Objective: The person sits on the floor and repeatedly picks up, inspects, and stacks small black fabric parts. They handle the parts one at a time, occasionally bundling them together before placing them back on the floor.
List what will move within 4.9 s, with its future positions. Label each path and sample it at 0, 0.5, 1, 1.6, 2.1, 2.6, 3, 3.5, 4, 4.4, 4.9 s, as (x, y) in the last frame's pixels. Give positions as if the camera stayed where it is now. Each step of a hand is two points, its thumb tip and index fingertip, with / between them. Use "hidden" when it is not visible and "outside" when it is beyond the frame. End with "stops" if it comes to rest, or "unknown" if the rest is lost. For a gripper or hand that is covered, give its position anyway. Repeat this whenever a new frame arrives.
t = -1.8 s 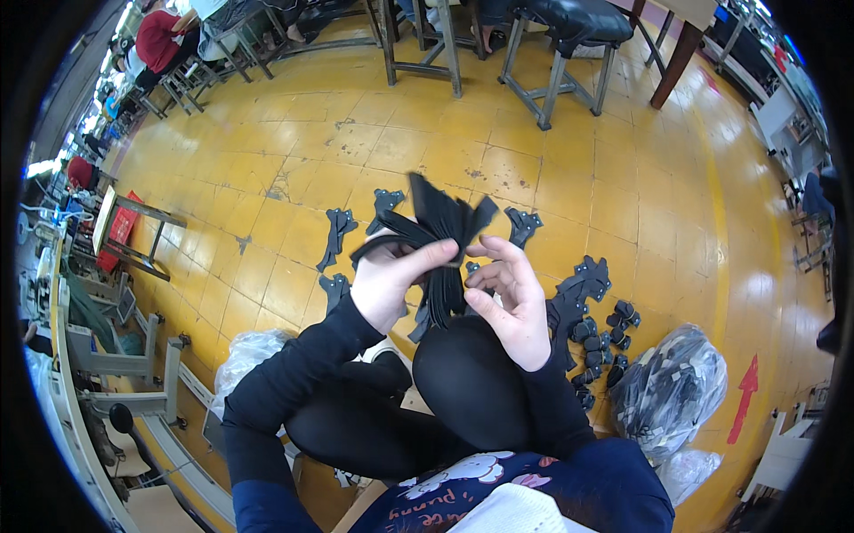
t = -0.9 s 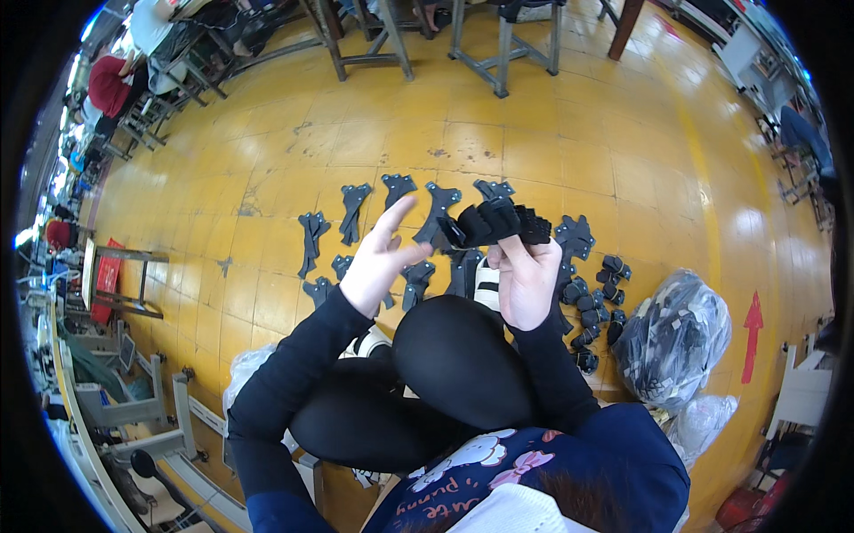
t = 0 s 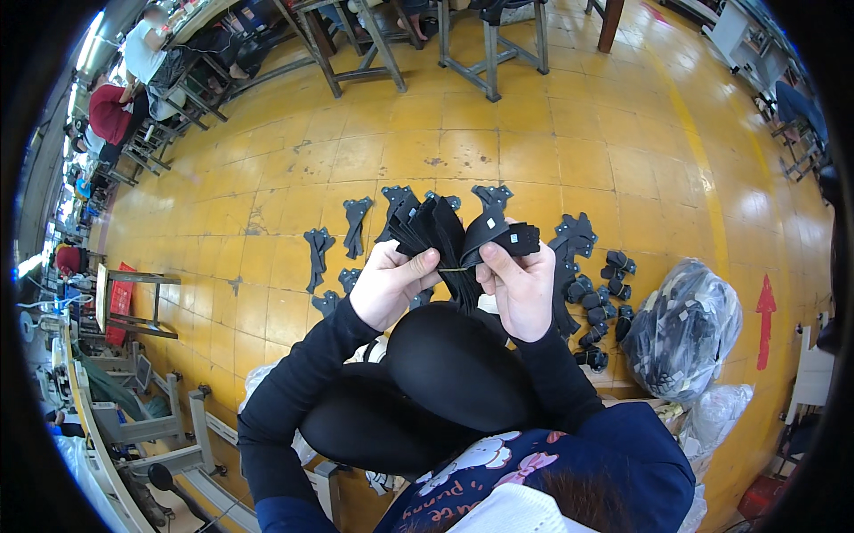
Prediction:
left hand: (436, 249)/(448, 239) (432, 256)/(439, 247) (430, 247)/(448, 236) (443, 259)/(442, 256) (452, 257)/(450, 230) (456, 268)/(450, 230) (471, 288)/(472, 247) (470, 282)/(474, 247) (457, 256)/(456, 232) (436, 236)/(452, 231) (423, 224)/(446, 228)
right hand: (484, 250)/(484, 229) (470, 248)/(474, 230) (492, 236)/(494, 230) (502, 236)/(475, 214) (487, 244)/(474, 223) (501, 242)/(480, 227) (515, 247)/(492, 226) (515, 244)/(492, 224) (487, 259)/(488, 227) (473, 259)/(485, 218) (479, 262)/(482, 218)

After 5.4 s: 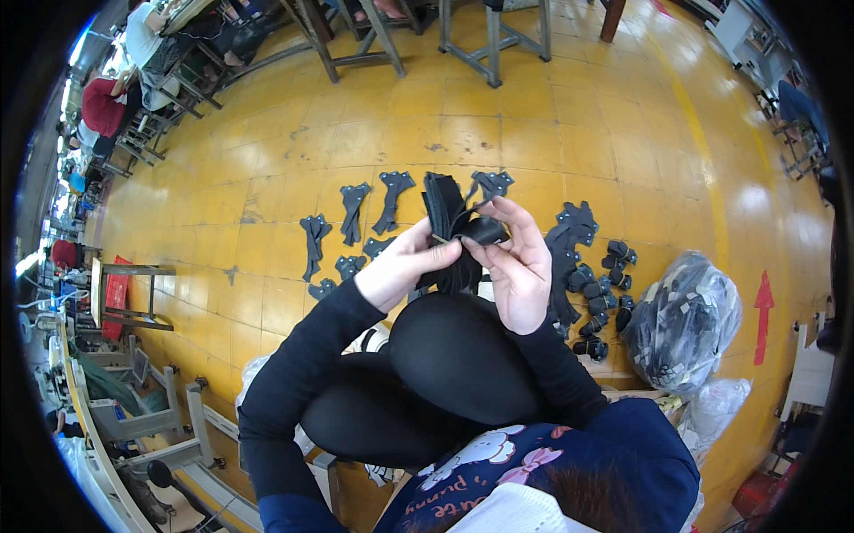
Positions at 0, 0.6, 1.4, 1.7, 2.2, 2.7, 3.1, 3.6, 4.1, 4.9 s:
thick banded bundle of black fabric strips: (454, 235) (243, 288) (335, 398) (368, 379) stops
small bundle of black fabric strips: hidden hidden hidden (340, 391) (326, 379) (312, 365) (300, 354) (316, 312) (353, 293) (333, 282)
left hand: (444, 231)/(461, 217) (229, 280)/(237, 252) (361, 390)/(341, 394) (407, 367)/(378, 370) (342, 375)/(327, 373) (344, 372)/(336, 366) (319, 347)/(313, 348) (305, 307)/(303, 302) (367, 298)/(363, 297) (348, 286)/(349, 279)
right hand: (490, 248)/(494, 194) (419, 338)/(395, 309) (482, 282)/(445, 269) (498, 264)/(453, 257) (489, 266)/(449, 256) (484, 271)/(446, 260) (471, 277)/(441, 267) (453, 293)/(433, 279) (467, 301)/(439, 296) (438, 308)/(421, 298)

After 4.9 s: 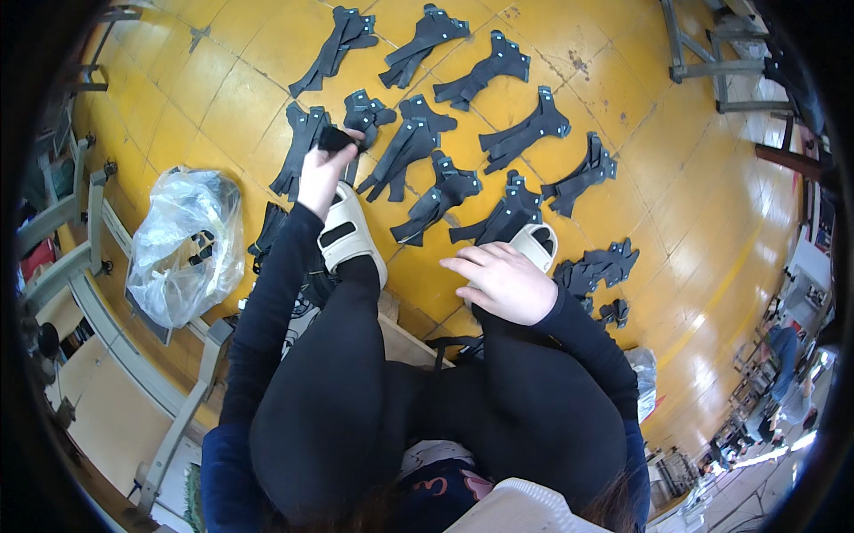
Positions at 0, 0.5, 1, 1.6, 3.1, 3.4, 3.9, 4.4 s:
small bundle of black fabric strips: (338, 141) (440, 202) (439, 213) (463, 223) (454, 222) stops
left hand: (353, 149)/(359, 137) (453, 233)/(456, 216) (462, 235)/(450, 218) (475, 244)/(476, 218) (468, 245)/(454, 220) (467, 244)/(454, 219) (465, 240)/(454, 214) (451, 236)/(448, 210)
right hand: (467, 287)/(454, 258) (480, 223)/(488, 213) (485, 235)/(489, 208) (493, 234)/(497, 214) (483, 236)/(481, 213) stops

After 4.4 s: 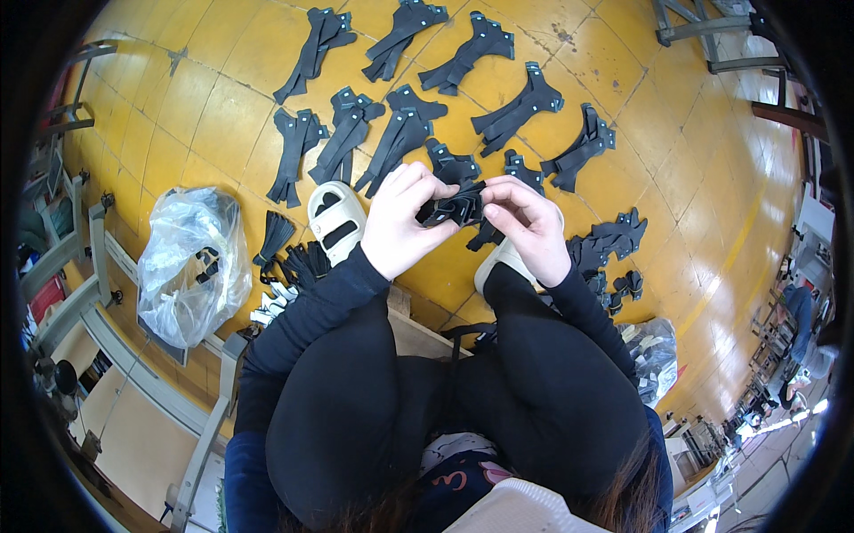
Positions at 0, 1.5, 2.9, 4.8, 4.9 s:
small bundle of black fabric strips: (452, 208) (463, 204) (276, 268) hidden hidden
banded bundle of long black fabric strips: (274, 237) (274, 237) (274, 237) (308, 217) (310, 218)
left hand: (454, 223)/(448, 197) (461, 223)/(462, 192) (300, 264)/(294, 266) (282, 215)/(324, 200) (283, 219)/(326, 204)
right hand: (487, 216)/(483, 203) (486, 216)/(486, 200) (488, 246)/(476, 221) (470, 247)/(457, 224) (467, 247)/(455, 224)

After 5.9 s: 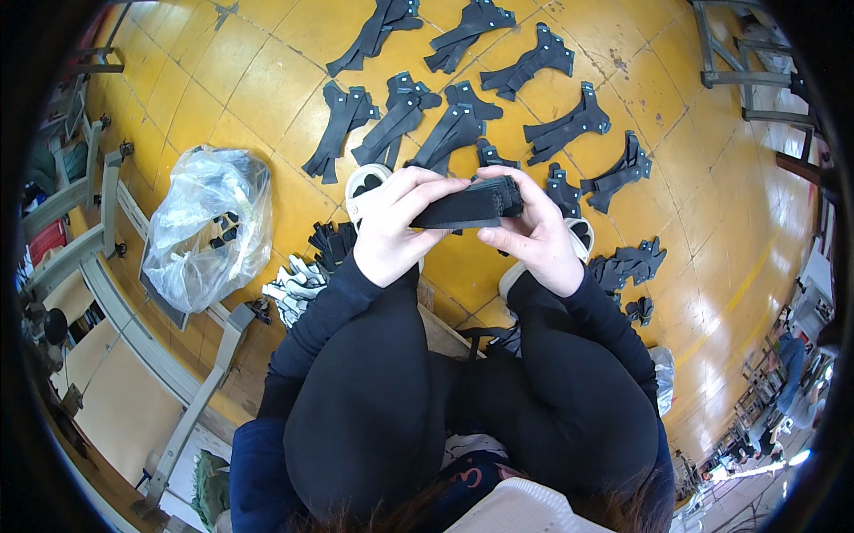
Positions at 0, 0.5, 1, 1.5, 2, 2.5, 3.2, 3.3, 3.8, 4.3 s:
banded bundle of long black fabric strips: (467, 204) (474, 197) (456, 206) (462, 209) (463, 211) (466, 210) (425, 197) (390, 191) (292, 242) (313, 248)
left hand: (451, 226)/(462, 180) (454, 222)/(448, 177) (459, 235)/(451, 195) (465, 245)/(446, 223) (465, 234)/(447, 226) (451, 220)/(449, 223) (453, 211)/(449, 183) (419, 212)/(401, 172) (301, 236)/(297, 224) (331, 261)/(296, 246)
right hand: (480, 233)/(483, 175) (502, 207)/(501, 177) (511, 204)/(508, 173) (487, 220)/(490, 185) (491, 220)/(492, 180) (505, 213)/(499, 178) (524, 198)/(521, 155) (536, 193)/(528, 156) (532, 206)/(519, 181) (522, 208)/(508, 187)

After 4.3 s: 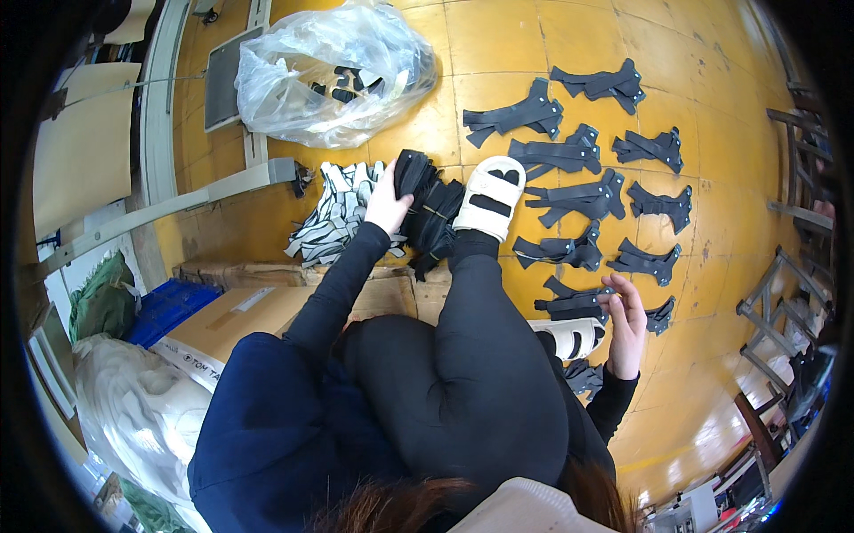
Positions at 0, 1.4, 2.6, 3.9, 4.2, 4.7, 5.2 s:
few loose black fabric strips: hidden (556, 258) (537, 254) (540, 251) (541, 251) (531, 264) (530, 267)
left hand: (412, 198)/(393, 160) (536, 263)/(545, 243) (533, 268)/(535, 260) (526, 254)/(530, 252) (526, 254)/(531, 250) (509, 263)/(514, 264) (518, 273)/(527, 265)
right hand: (614, 296)/(613, 275) (562, 275)/(564, 282) (539, 269)/(535, 272) (550, 265)/(550, 264) (552, 264)/(551, 264) (543, 270)/(544, 273) (546, 275)/(544, 273)

